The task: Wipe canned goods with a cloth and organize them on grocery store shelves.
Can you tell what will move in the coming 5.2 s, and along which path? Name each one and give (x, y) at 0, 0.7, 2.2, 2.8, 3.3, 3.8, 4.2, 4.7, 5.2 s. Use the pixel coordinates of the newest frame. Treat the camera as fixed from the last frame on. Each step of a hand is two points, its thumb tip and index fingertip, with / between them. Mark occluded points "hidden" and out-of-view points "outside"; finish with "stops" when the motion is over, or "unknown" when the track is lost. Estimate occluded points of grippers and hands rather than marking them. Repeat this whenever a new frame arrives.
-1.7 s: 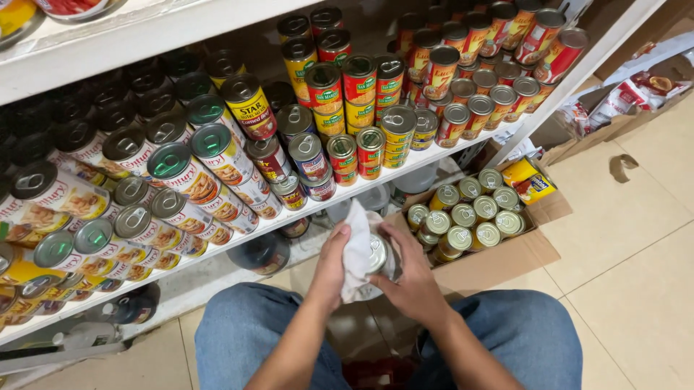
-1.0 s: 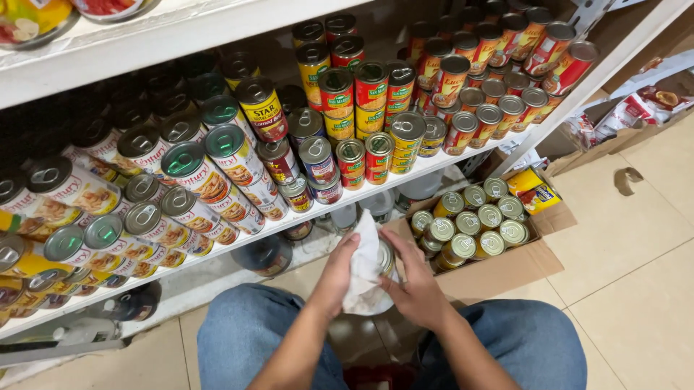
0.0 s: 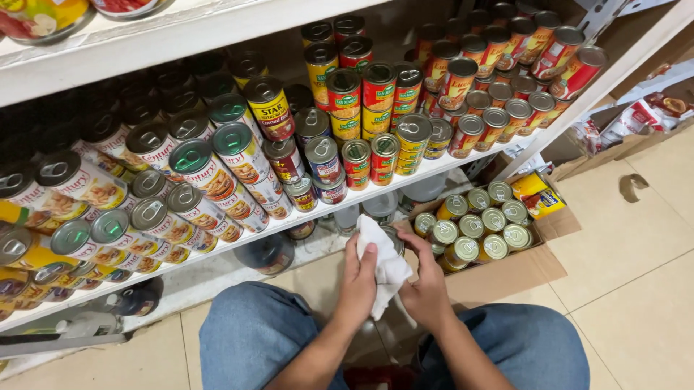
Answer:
white wiping cloth: (383, 263) (375, 258) (365, 283) (374, 284) (382, 267) (376, 266) (371, 263) stops
short yellow San Marino can: (390, 244) (382, 239) (389, 263) (396, 263) (391, 242) (427, 197) (431, 119) (421, 129) (423, 128)
left hand: (370, 246)/(367, 234) (357, 239)/(357, 228) (366, 245)/(382, 245) (369, 247)/(384, 240) (366, 243)/(375, 232) (357, 238)/(365, 227) stops
right hand: (394, 270)/(403, 234) (390, 272)/(402, 234) (390, 288)/(391, 235) (393, 286)/(392, 233) (386, 270)/(406, 225) (419, 211)/(445, 188) (415, 125)/(452, 109) (417, 143)/(443, 112) (407, 139)/(447, 108)

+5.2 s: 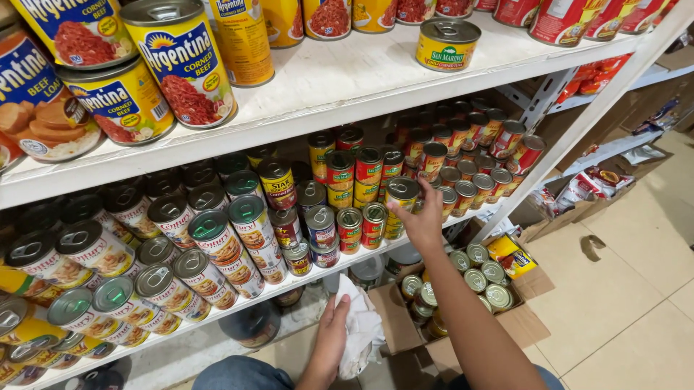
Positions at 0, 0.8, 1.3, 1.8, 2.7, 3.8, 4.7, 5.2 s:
short yellow San Marino can: (447, 44) (447, 44) (447, 44) (447, 44) (447, 44) (447, 44) (450, 48) (413, 261)
right hand: (389, 204)/(421, 178) (379, 206)/(419, 179) (385, 203)/(425, 179) (393, 207)/(423, 183) (390, 204)/(421, 189) (390, 204)/(419, 188) (415, 62)/(497, 2) (397, 276)/(433, 243)

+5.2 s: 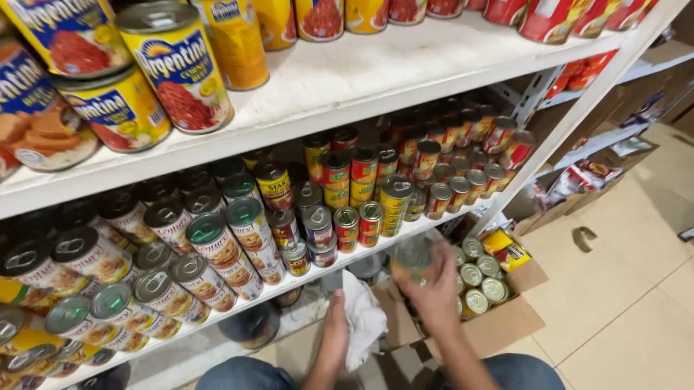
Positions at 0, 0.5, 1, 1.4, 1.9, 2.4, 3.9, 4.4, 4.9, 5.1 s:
white wiping cloth: (362, 320) (387, 316) (371, 319) (387, 314) (383, 330) (373, 321) (359, 322) (369, 328) (376, 333) (369, 327)
short yellow San Marino can: (413, 260) (374, 313) (382, 321) (378, 313) (391, 302) (384, 310) (374, 314) (378, 309) (385, 304) (378, 308)
left hand: (337, 292)/(346, 286) (386, 317)/(379, 297) (365, 297)/(363, 280) (384, 314)/(378, 286) (377, 307)/(374, 293) (371, 301)/(365, 287) (361, 298)/(355, 288) (381, 311)/(367, 290) (387, 317)/(376, 294) (378, 309)/(365, 290)
right hand: (398, 275)/(432, 242) (381, 320)/(382, 290) (372, 344)/(382, 295) (377, 332)/(393, 286) (378, 325)/(398, 279) (376, 342)/(385, 288) (366, 342)/(376, 290) (374, 339)/(380, 288) (381, 328)/(394, 281) (370, 340)/(379, 290)

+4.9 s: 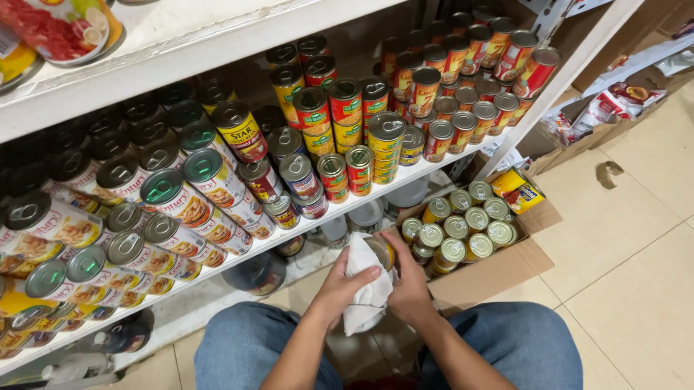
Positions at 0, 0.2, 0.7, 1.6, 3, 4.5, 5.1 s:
white wiping cloth: (365, 284) (359, 279) (358, 278) (335, 280) (338, 272) (374, 277) (369, 282)
short yellow San Marino can: (378, 255) (372, 258) (369, 259) (363, 262) (357, 272) hidden (373, 255)
left hand: (376, 268)/(367, 246) (367, 261)/(355, 241) (364, 261)/(353, 243) (329, 249)/(357, 245) (331, 247)/(356, 244) (366, 266)/(352, 240) (354, 258)/(345, 247)
right hand: (369, 280)/(383, 232) (359, 291)/(366, 242) (369, 287)/(362, 242) (353, 283)/(366, 244) (352, 292)/(354, 246) (371, 283)/(386, 235) (367, 285)/(380, 241)

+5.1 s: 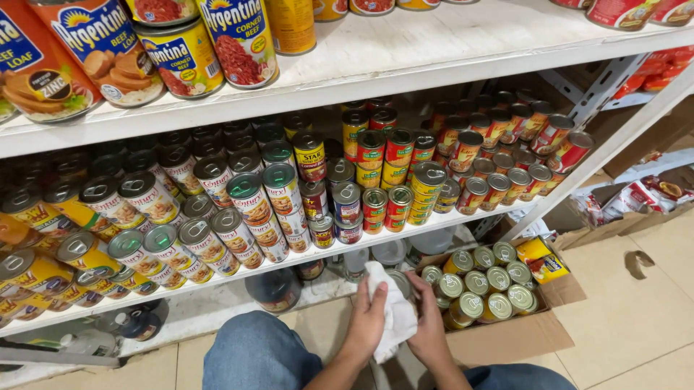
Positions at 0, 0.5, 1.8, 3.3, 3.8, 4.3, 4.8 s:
white wiping cloth: (391, 312) (370, 318) (389, 322) (380, 313) stops
short yellow San Marino can: (399, 286) (391, 312) (401, 290) (396, 289) (397, 287) (452, 185) (440, 171)
left hand: (381, 285)/(373, 274) (373, 278)/(388, 281) (383, 285)/(390, 280) (375, 273)/(392, 272) (376, 272)/(386, 265) (368, 275)/(379, 269) (369, 280)/(376, 273)
right hand: (390, 314)/(408, 274) (391, 336)/(392, 279) (392, 315)/(403, 279) (396, 310)/(409, 271) (400, 311)/(409, 268) (457, 201)/(474, 164) (446, 182)/(455, 147)

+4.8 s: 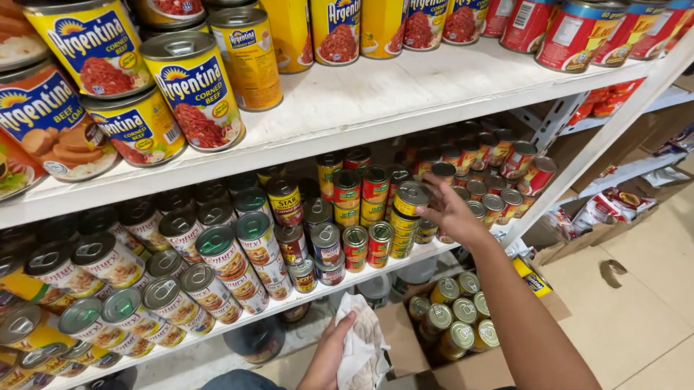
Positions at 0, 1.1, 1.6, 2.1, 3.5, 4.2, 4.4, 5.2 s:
white wiping cloth: (361, 344) (361, 343) (361, 342) (366, 344) (368, 344) (395, 349) (401, 351) (392, 387)
left hand: (351, 313)/(359, 306) (352, 310)/(362, 305) (352, 309)/(363, 304) (358, 311)/(369, 307) (360, 312)/(371, 306) (390, 316)/(399, 314) (398, 317)/(403, 317) (393, 361)/(394, 365)
right hand: (418, 210)/(423, 175) (415, 212)/(419, 179) (421, 202)/(423, 178) (426, 204)/(412, 195) (416, 228)/(437, 202) (446, 327)/(487, 319) (448, 329)/(492, 318) (528, 277)/(550, 293)

